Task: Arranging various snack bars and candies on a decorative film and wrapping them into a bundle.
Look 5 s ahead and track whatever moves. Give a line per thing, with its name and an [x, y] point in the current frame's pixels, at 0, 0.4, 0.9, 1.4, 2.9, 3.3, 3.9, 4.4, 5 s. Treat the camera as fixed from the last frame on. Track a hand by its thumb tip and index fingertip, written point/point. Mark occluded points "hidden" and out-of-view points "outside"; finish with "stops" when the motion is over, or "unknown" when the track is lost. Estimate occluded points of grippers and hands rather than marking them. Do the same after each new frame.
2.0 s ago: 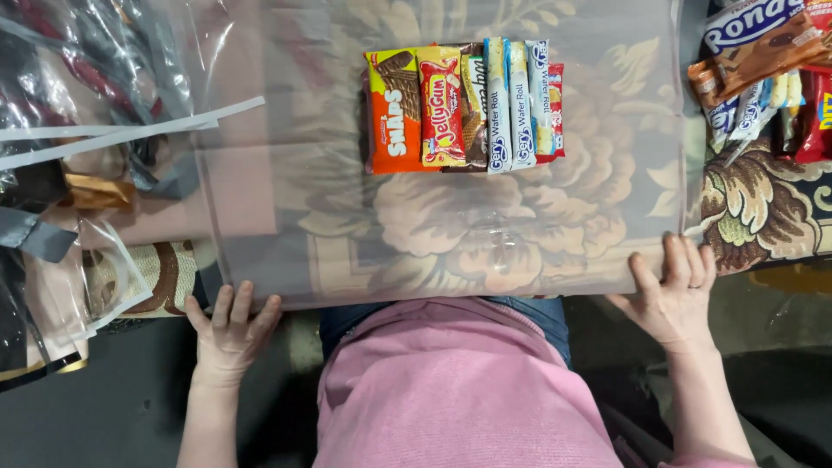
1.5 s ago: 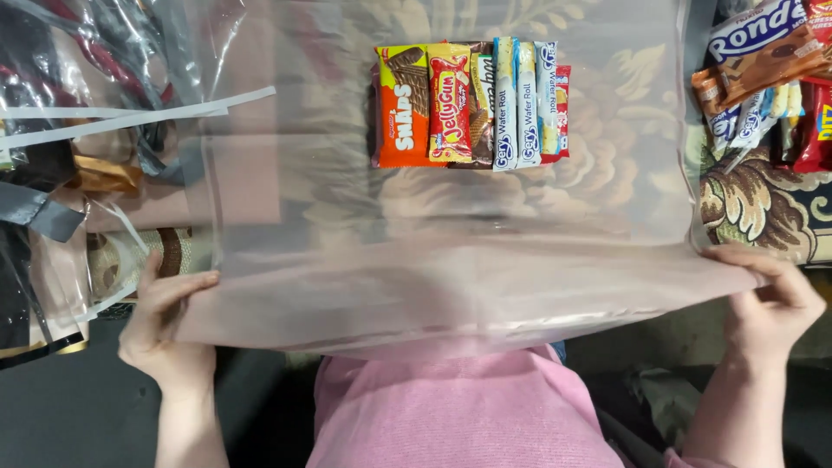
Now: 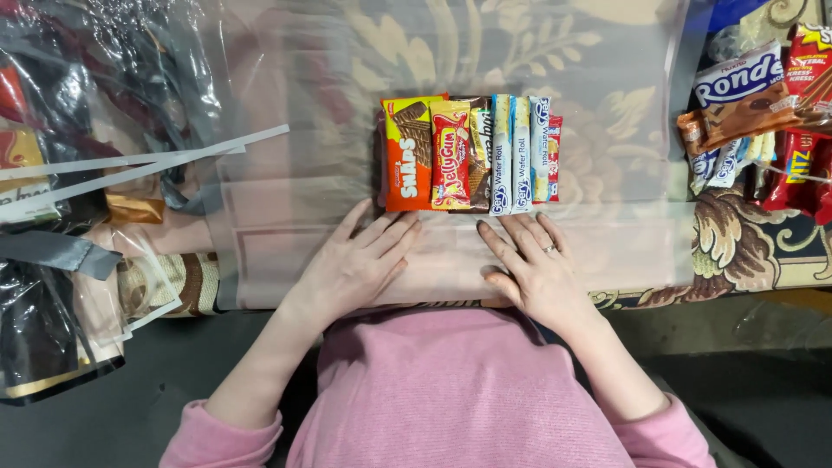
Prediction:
translucent pink wrapping film: [452, 149] [457, 146] [449, 139] [450, 149] [456, 142] [455, 135] [455, 123] [455, 119] [456, 112]
left hand: [411, 256]/[419, 229] [422, 280]/[426, 233] [410, 283]/[420, 231] [370, 270]/[353, 216] [339, 275]/[332, 266] [329, 247]/[327, 244] [361, 240]/[353, 223] [376, 214]/[371, 215] [391, 209]/[395, 217]
right hand: [483, 274]/[480, 227] [483, 272]/[482, 225] [573, 250]/[572, 197] [610, 217]/[617, 196] [544, 270]/[548, 252] [551, 241]/[557, 227] [553, 221]/[554, 216] [547, 215]/[554, 211] [537, 215]/[545, 207]

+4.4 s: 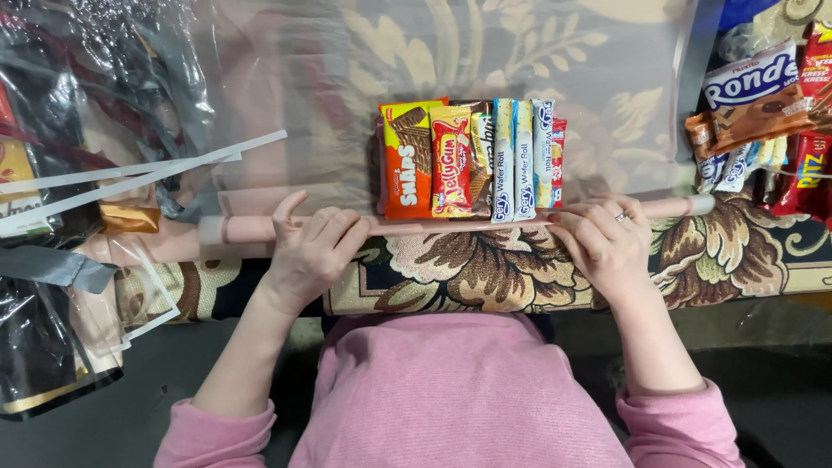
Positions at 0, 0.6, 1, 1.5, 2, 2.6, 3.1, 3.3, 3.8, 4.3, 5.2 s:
translucent pink wrapping film: [452, 124] [454, 118] [455, 117] [456, 113] [458, 113] [456, 113] [459, 113] [459, 113] [459, 112] [458, 109] [460, 101]
left hand: [372, 221]/[367, 222] [386, 217]/[391, 225] [384, 213]/[393, 221] [405, 231]/[397, 220] [400, 215]/[400, 220] [481, 223]/[489, 219] [489, 222]/[485, 226] [492, 218]/[487, 225] [488, 225]/[487, 229] [498, 212]/[503, 215] [511, 206]/[518, 206]
right hand: [546, 222]/[554, 218] [536, 223]/[545, 214] [539, 219]/[536, 215] [537, 217]/[540, 220] [537, 218]/[527, 205] [533, 222]/[527, 205] [507, 221]/[507, 213] [506, 226]/[505, 220] [501, 225]/[505, 212] [510, 221]/[513, 208] [530, 213]/[528, 205]

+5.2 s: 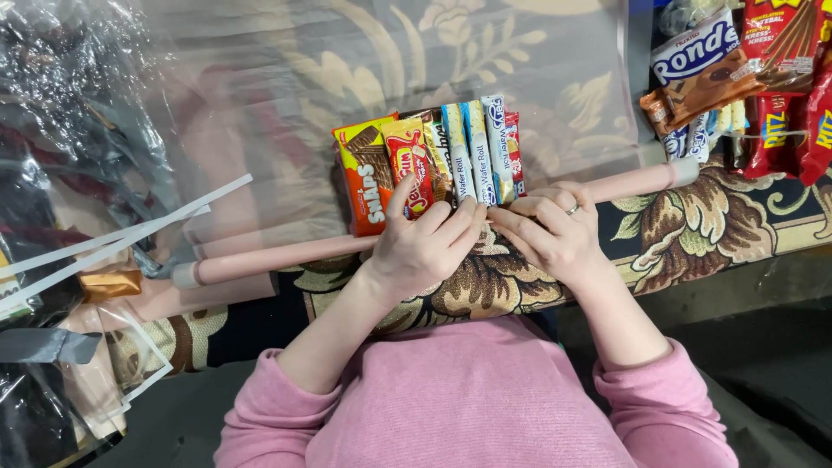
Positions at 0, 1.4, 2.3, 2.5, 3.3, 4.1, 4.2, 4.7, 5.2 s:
translucent pink wrapping film: [406, 124] [399, 101] [396, 107] [398, 104] [400, 113] [396, 125] stops
right hand: [494, 219]/[491, 211] outside outside outside [739, 3]/[735, 6] [506, 225]/[532, 182] [505, 224]/[531, 184] [518, 218]/[543, 183] [519, 209]/[516, 143]

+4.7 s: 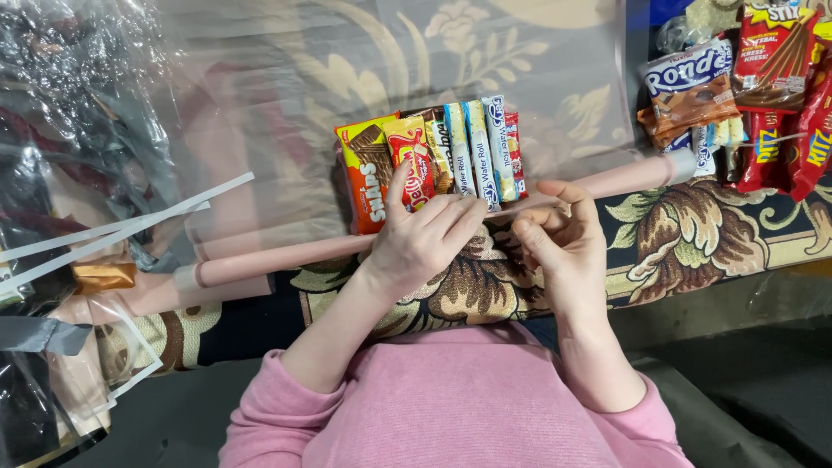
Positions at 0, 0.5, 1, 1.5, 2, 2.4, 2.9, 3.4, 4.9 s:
translucent pink wrapping film: [400, 125] [403, 126] [402, 127] [401, 128] [402, 127] [401, 127] [400, 125] [400, 125] [408, 109]
left hand: [475, 211]/[487, 204] [475, 215]/[476, 217] [481, 223]/[471, 228] [478, 222]/[468, 232] [475, 221]/[471, 226] [469, 226]/[475, 221] [468, 224]/[477, 221] [467, 221]/[476, 220] [479, 222]/[486, 213]
right hand: [517, 222]/[542, 188] [519, 211]/[518, 146] [489, 215]/[457, 161] [477, 211]/[447, 165] [508, 198]/[508, 189] [508, 196]/[515, 193] [512, 195]/[526, 189] [498, 217]/[500, 208] outside/[754, 21]

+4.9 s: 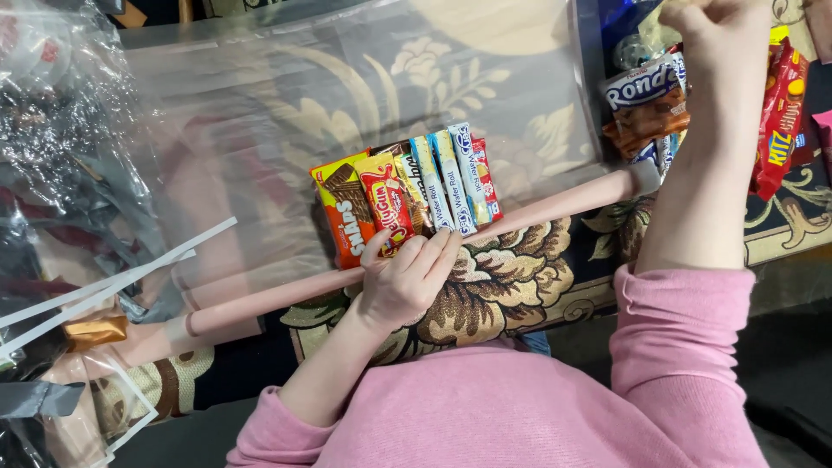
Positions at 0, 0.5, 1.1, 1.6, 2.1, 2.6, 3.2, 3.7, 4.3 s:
translucent pink wrapping film: [370, 146] [368, 143] [367, 155] [368, 165] stops
right hand: [664, 14]/[695, 34] [638, 42]/[636, 42] [563, 161]/[563, 169] [461, 250]/[473, 208] [462, 245]/[474, 217] [459, 245]/[470, 223] [465, 251]/[477, 246] [465, 252]/[467, 246] [462, 236]/[469, 245]

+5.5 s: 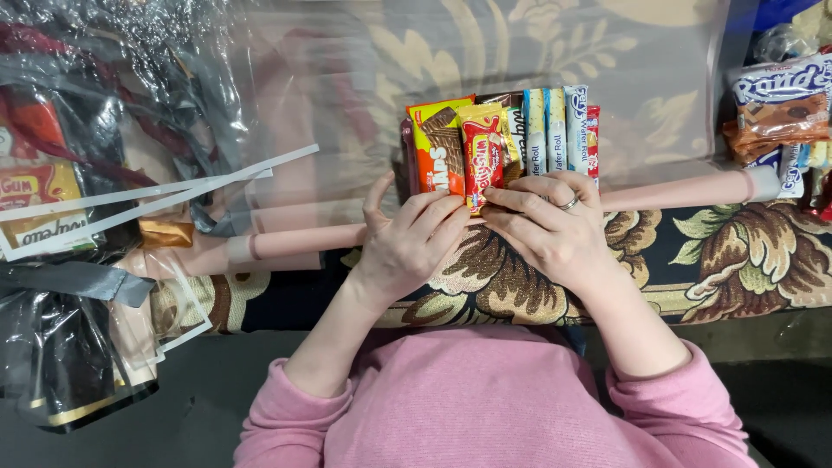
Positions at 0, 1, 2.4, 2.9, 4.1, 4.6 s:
left hand: [463, 217]/[465, 215] [473, 218]/[468, 226] [465, 213]/[463, 220] [463, 214]/[460, 222] [467, 215]/[479, 206] [465, 214]/[477, 206]
right hand: [484, 215]/[487, 218] outside [619, 161]/[615, 145] [495, 226]/[514, 192] [487, 229]/[499, 226] [487, 230]/[499, 224]

